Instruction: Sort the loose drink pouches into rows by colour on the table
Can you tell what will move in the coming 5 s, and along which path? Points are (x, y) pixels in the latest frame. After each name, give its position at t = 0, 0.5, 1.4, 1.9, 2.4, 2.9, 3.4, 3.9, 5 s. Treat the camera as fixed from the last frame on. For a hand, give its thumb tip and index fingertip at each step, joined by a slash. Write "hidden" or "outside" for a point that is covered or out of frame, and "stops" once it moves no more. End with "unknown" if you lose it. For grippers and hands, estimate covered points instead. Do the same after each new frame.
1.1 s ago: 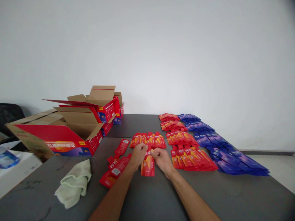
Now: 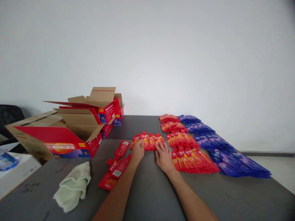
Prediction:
red drink pouch: (123, 149) (123, 149) (123, 149) (123, 147) (122, 146) (127, 142) (147, 151) (151, 149) (141, 142)
left hand: (142, 144)/(144, 140) (147, 150)/(147, 141) (146, 149)/(149, 145) (129, 152)/(127, 148) (125, 149)/(125, 149) (123, 144)/(125, 142) (139, 145)/(140, 139) (147, 146)/(143, 146) (137, 146)/(137, 141)
right hand: (158, 152)/(156, 145) (157, 153)/(156, 145) (157, 154)/(156, 145) (154, 154)/(153, 146) (152, 155)/(149, 148) (152, 154)/(150, 146) (154, 150)/(152, 150) (155, 148)/(155, 153) (154, 149)/(152, 150)

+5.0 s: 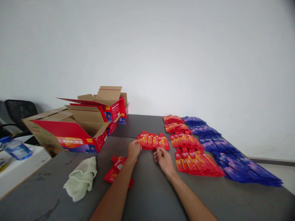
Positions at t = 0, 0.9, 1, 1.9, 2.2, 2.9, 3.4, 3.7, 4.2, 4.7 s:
red drink pouch: (121, 165) (121, 165) (121, 165) (149, 163) (156, 162) (163, 153) (159, 148) (155, 142) (159, 139) (158, 141)
left hand: (140, 145)/(141, 140) (139, 144)/(140, 143) (138, 144)/(140, 142) (145, 159)/(144, 160) (152, 148)/(153, 154) (162, 160)/(160, 160) unknown
right hand: (157, 149)/(155, 150) (156, 151)/(153, 153) (156, 152)/(153, 153) (156, 159)/(152, 158) (161, 152)/(158, 150) (168, 145)/(166, 146) (162, 148)/(162, 153) (159, 151)/(158, 150) (163, 147)/(163, 146) (162, 147)/(162, 145)

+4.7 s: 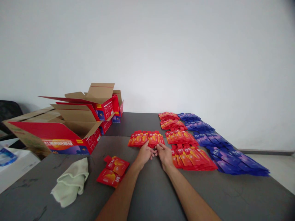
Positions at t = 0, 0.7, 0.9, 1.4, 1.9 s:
red drink pouch: (117, 165) (117, 165) (114, 167) (138, 163) (147, 166)
left hand: (152, 152)/(148, 140) (139, 156)/(132, 148) (137, 158)/(127, 153) (151, 162)/(147, 155) (138, 155)/(139, 154)
right hand: (157, 144)/(157, 142) (152, 149)/(151, 147) (151, 151)/(148, 149) (153, 153)/(150, 152) (150, 161)/(146, 157)

